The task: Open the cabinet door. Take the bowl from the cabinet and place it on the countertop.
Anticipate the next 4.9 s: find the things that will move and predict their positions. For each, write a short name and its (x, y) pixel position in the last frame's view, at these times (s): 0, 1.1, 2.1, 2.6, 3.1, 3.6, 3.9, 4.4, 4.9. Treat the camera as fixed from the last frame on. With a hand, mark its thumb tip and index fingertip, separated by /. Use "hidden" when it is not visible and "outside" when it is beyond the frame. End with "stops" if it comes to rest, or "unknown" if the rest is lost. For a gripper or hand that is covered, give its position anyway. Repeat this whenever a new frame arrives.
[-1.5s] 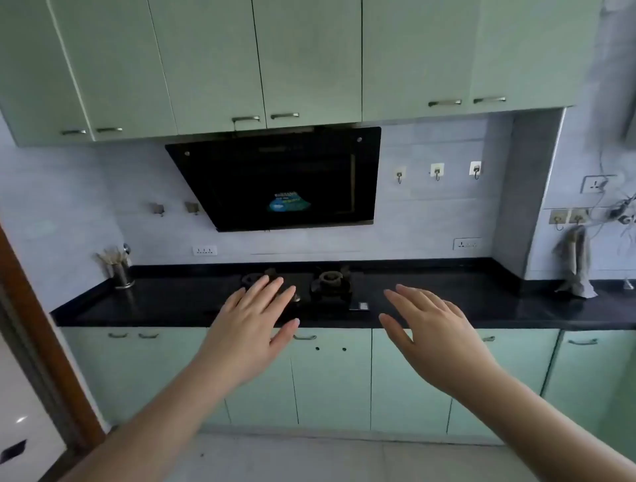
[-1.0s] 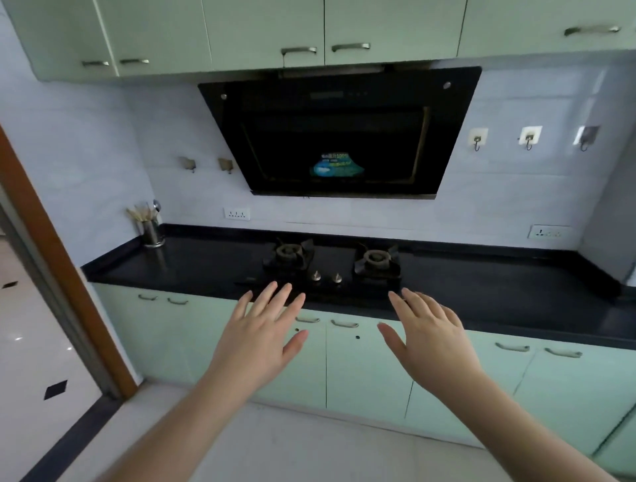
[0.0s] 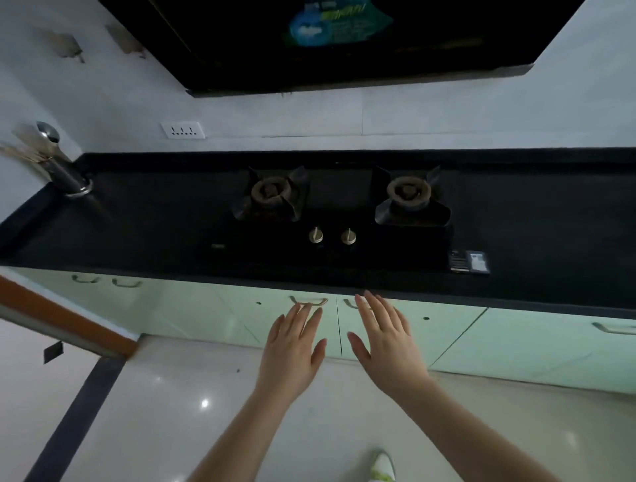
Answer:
light green cabinet door: (283, 323) (269, 322) (260, 340) (255, 333) (250, 338) (247, 348) (243, 357) (221, 361) (215, 357)
light green cabinet door: (417, 333) (416, 334) (433, 363) (427, 370) (442, 382) (480, 392) stops
left hand: (321, 342)/(315, 315) (324, 313)/(321, 301) (284, 377)/(270, 375) (291, 367)/(290, 371) (273, 400)/(272, 397) (270, 414)/(267, 398) (245, 433)/(243, 415) (166, 452)/(174, 424) (162, 432)/(169, 406)
right hand: (350, 332)/(358, 297) (344, 319)/(356, 306) (364, 389)/(385, 408) (373, 403)/(384, 369) (419, 450)/(423, 435) (444, 471)/(448, 451) (365, 439)/(369, 403) (263, 433)/(270, 398) (239, 412)/(251, 378)

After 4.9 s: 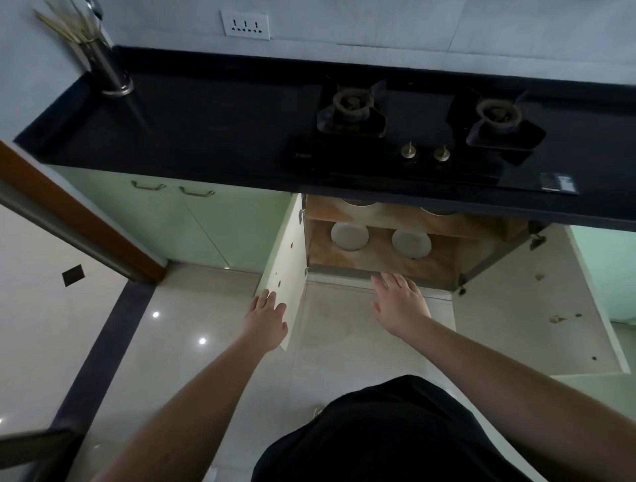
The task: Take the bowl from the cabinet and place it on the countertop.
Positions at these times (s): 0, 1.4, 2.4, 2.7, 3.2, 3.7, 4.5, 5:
light green cabinet door: (288, 270) (293, 255) stops
white shallow bowl with Life print: (360, 201) (360, 201) (360, 201) (360, 201) (360, 201) (362, 199) (366, 220) (358, 225)
left hand: (285, 318)/(282, 299) (361, 244)/(356, 225) (349, 231)/(347, 221) (351, 230)/(348, 221) (356, 236)/(349, 218) (347, 217)/(346, 216) (328, 207)/(336, 209) (329, 224)/(327, 216)
right hand: (372, 297)/(374, 271) (382, 245)/(387, 224) (366, 234)/(371, 221) (367, 229)/(370, 221) (378, 200)/(374, 211) (375, 204)/(378, 199) (386, 220)/(383, 218) (381, 226)/(376, 224)

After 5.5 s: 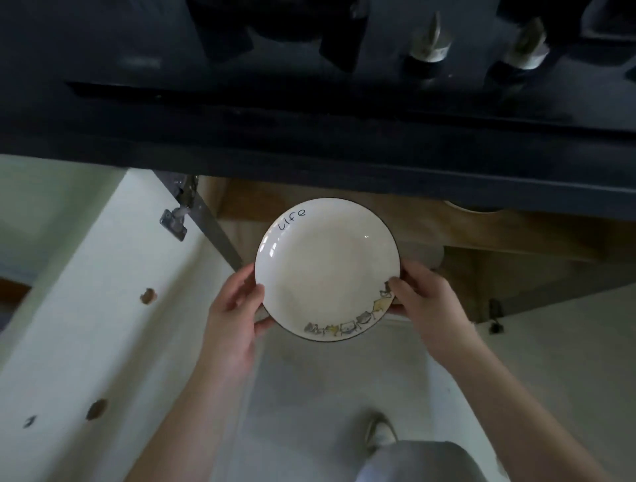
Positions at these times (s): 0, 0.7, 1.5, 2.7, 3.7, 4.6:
white shallow bowl with Life print: (328, 269) outside hidden hidden hidden outside
left hand: (264, 288)/(264, 263) outside unknown
right hand: (392, 282)/(376, 267) outside unknown

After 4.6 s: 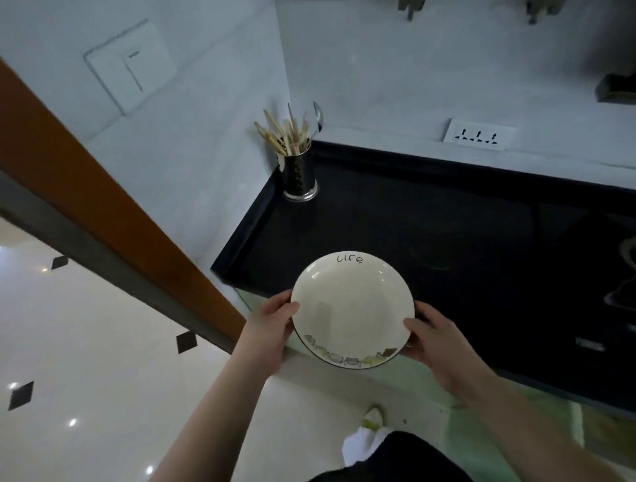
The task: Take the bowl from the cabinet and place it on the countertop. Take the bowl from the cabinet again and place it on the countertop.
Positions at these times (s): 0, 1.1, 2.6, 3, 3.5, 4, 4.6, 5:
white shallow bowl with Life print: (353, 310) (319, 245) (310, 231) (310, 231) (310, 231) (310, 231) hidden hidden
left hand: (298, 304)/(302, 292) (284, 235)/(295, 221) (272, 217)/(273, 211) (312, 274)/(318, 248) (377, 338)/(395, 307) (423, 439)/(471, 412) outside outside
right hand: (404, 322)/(398, 304) (352, 260)/(356, 253) (344, 246)/(350, 238) (353, 294)/(371, 273) (410, 389)/(447, 363) outside outside unknown

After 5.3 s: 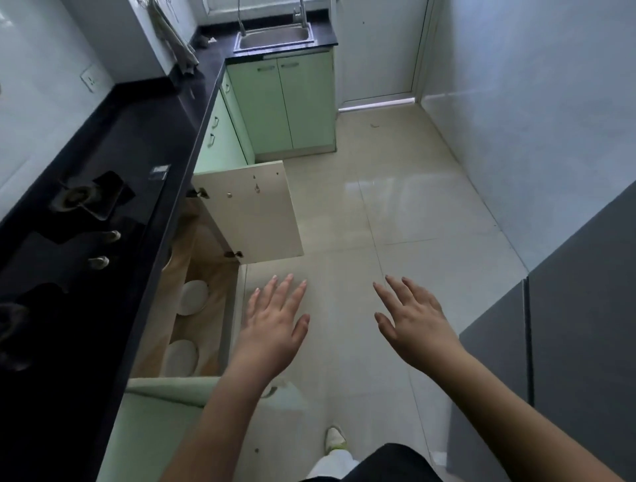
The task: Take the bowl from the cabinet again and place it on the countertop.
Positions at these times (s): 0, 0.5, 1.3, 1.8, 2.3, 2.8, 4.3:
left hand: (304, 308)/(301, 273) (328, 238)/(326, 215) (268, 198)/(254, 188) (221, 187)/(206, 180) (212, 179)/(191, 185) (219, 210)/(202, 222) (195, 280)/(182, 284)
right hand: (377, 307)/(377, 275) (393, 223)/(392, 209) (321, 166)/(312, 159) (250, 150)/(239, 145) (213, 149)/(198, 150) (216, 179)/(199, 180) (195, 262)/(185, 262)

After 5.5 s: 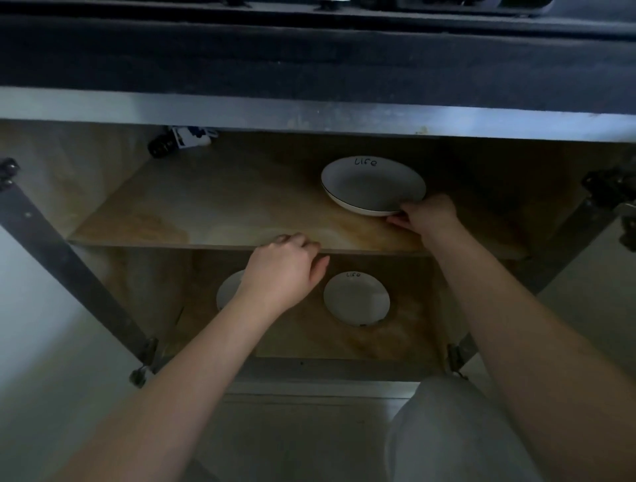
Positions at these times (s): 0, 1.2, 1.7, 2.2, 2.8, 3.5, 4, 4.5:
white shallow bowl with Life print: (374, 185) (352, 214) (299, 231) (239, 334) hidden hidden hidden hidden
left hand: (326, 256)/(316, 246) (305, 217)/(302, 204) (240, 243)/(233, 225) (89, 422)/(103, 353) unknown
right hand: (400, 207)/(402, 206) (401, 222)/(402, 208) (361, 248)/(357, 226) (391, 388)/(358, 306) unknown

